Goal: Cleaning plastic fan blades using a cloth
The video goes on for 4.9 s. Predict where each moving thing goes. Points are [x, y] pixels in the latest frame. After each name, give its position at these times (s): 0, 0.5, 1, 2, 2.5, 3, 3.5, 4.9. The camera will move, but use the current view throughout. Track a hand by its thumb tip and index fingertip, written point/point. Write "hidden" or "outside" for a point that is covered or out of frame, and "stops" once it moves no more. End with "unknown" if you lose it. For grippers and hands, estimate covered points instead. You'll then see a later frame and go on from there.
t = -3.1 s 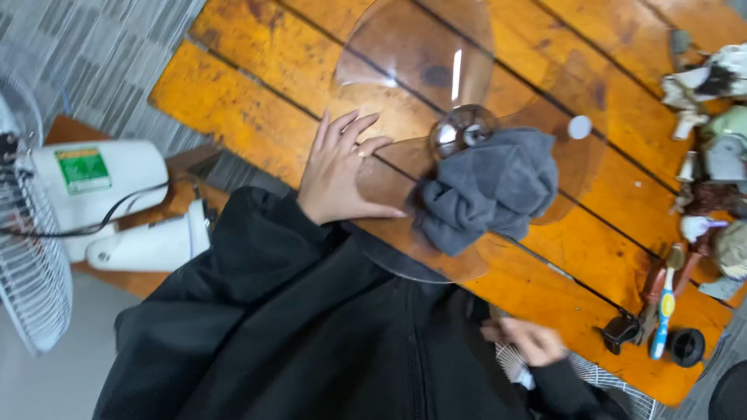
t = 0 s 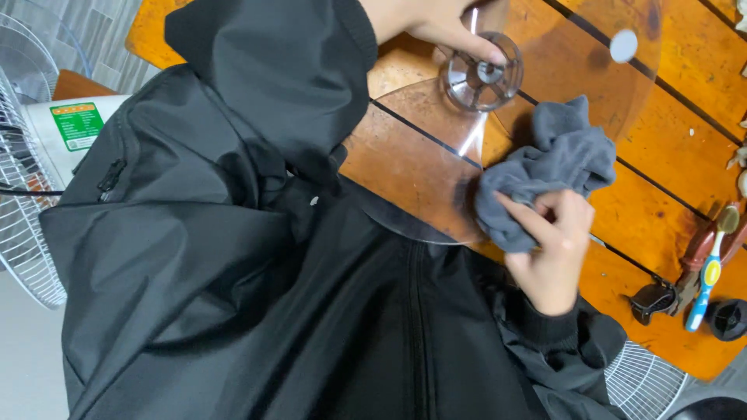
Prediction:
translucent brown plastic fan blade: hidden hidden hidden [469, 59] [467, 62] [465, 64] [466, 66] [461, 45]
grey cloth: [546, 169] [637, 254] [553, 155] [611, 201] [565, 149] [551, 150] [559, 190] [575, 195]
right hand: [513, 222]/[494, 201] [600, 244]/[583, 208] [468, 157]/[494, 109] [575, 217]/[556, 181] [515, 153]/[505, 110] [496, 142]/[485, 95] [512, 238]/[475, 216] [498, 192]/[487, 166]

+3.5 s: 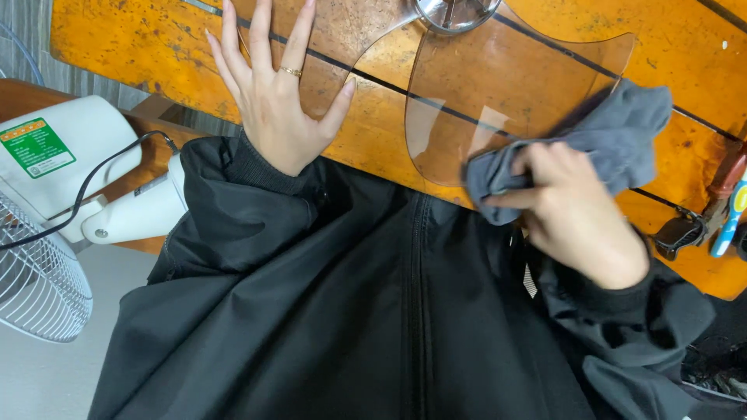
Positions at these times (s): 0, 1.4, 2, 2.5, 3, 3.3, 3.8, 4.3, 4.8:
translucent brown plastic fan blade: [455, 7] outside outside outside outside outside outside outside outside
grey cloth: [580, 148] [598, 154] [620, 173] [627, 172] [619, 148] [630, 199] [630, 201] [630, 198] [648, 204]
left hand: [345, 73]/[310, 6] [342, 83]/[309, 2] [346, 95]/[313, 10] [341, 92]/[312, 8] [339, 91]/[310, 8] [340, 90]/[309, 6] [342, 90]/[309, 10] [344, 90]/[311, 9] [353, 112]/[321, 12]
right hand: [528, 206]/[484, 188] [508, 158]/[493, 130] [546, 143]/[537, 109] [567, 132]/[569, 100] [564, 110]/[560, 75] [581, 150]/[591, 124] [574, 151]/[586, 125] [574, 151]/[587, 123] [588, 151]/[602, 117]

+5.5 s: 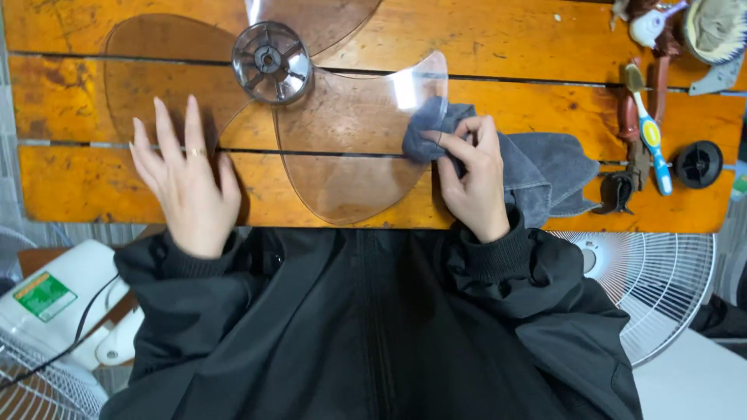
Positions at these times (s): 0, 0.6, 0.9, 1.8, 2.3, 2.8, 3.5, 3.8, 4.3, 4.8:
translucent brown plastic fan blade: [272, 64] [293, 9] [275, 33] [278, 58] [279, 60] [284, 65] [286, 66] [287, 64] [285, 67] [304, 54]
grey cloth: [516, 166] [490, 168] [466, 132] [345, 91] [303, 73] [311, 70] [313, 70] [318, 64] [324, 65] [333, 56]
left hand: [222, 167]/[195, 101] [222, 124]/[228, 60] [277, 160]/[291, 114] [300, 164]/[318, 144] [303, 165]/[315, 147] [306, 173]/[321, 152] [304, 172]/[318, 153] [301, 168]/[314, 153] [298, 167]/[312, 151] [310, 169]/[325, 151]
right hand: [441, 159]/[425, 137] [436, 166]/[428, 136] [458, 138]/[454, 112] [329, 106]/[299, 90] [270, 57]/[252, 45] [290, 66]/[260, 57] [319, 80]/[295, 74] [319, 62]/[289, 40] [327, 71]/[296, 53] [324, 86]/[309, 78]

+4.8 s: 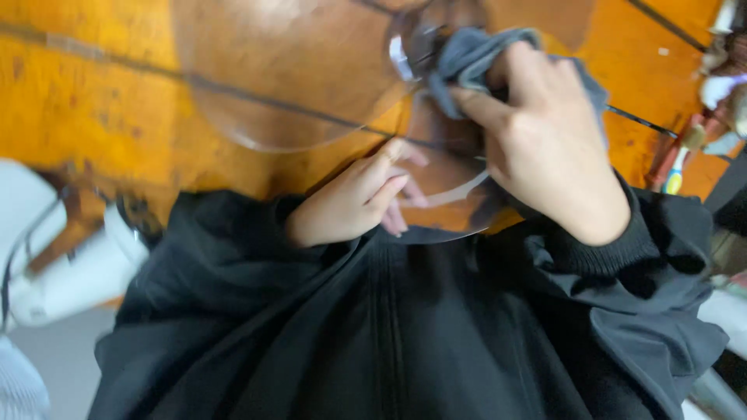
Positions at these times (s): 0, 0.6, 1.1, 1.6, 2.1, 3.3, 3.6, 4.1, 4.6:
translucent brown plastic fan blade: [432, 42] [411, 50] [429, 29] [413, 45] outside [439, 61] [439, 57] [442, 57] [441, 68]
grey cloth: [508, 76] [584, 158] [581, 162] [579, 178] [563, 168] [597, 90] [620, 85] [611, 66] [607, 71]
left hand: [398, 180]/[416, 161] [390, 176]/[391, 134] [389, 150]/[391, 107] [397, 140]/[378, 144] [355, 50]/[358, 21] [355, 38]/outside [346, 32]/outside [351, 38]/outside [359, 41]/outside
right hand: [477, 106]/[458, 87] [571, 204]/[570, 173] [574, 191]/[599, 165] [580, 201]/[597, 176] [572, 199]/[589, 182] [517, 81]/[515, 28] [587, 2]/outside outside unknown

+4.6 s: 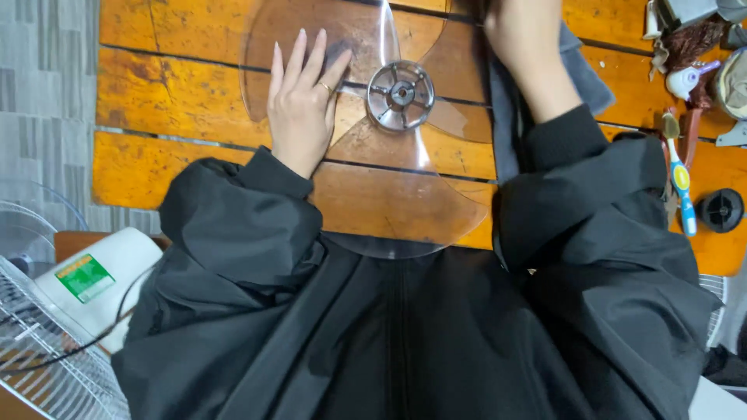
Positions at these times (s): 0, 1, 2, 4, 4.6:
grey cloth: [537, 74] [508, 81] [569, 88] [545, 66] [510, 86]

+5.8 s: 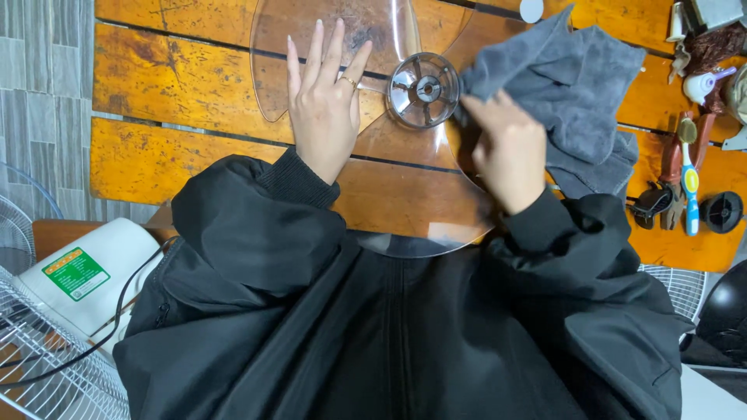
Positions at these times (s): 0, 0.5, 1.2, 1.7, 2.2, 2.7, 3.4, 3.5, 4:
translucent brown plastic fan blade: [423, 90] [426, 87] [425, 92] [427, 87] [428, 88] [399, 54] [421, 60] [425, 61] [431, 60]
grey cloth: [560, 99] [572, 101] [579, 91] [578, 73] [579, 119] [644, 133] [565, 117] [564, 116] [545, 127]
left hand: [349, 82]/[368, 42] [355, 87]/[371, 43] [354, 88]/[372, 45] [362, 82]/[375, 39] [364, 78]/[376, 40] [338, 68]/[333, 31] [404, 213]/[399, 110] [413, 217]/[405, 110] [408, 213]/[416, 116]
right hand: [491, 131]/[469, 93] [484, 127]/[472, 80] [506, 99]/[491, 34] [545, 30]/outside [520, 162]/[501, 120] [650, 154]/[665, 102] [466, 142]/[463, 89] [464, 138]/[459, 92] [438, 158]/[427, 115]

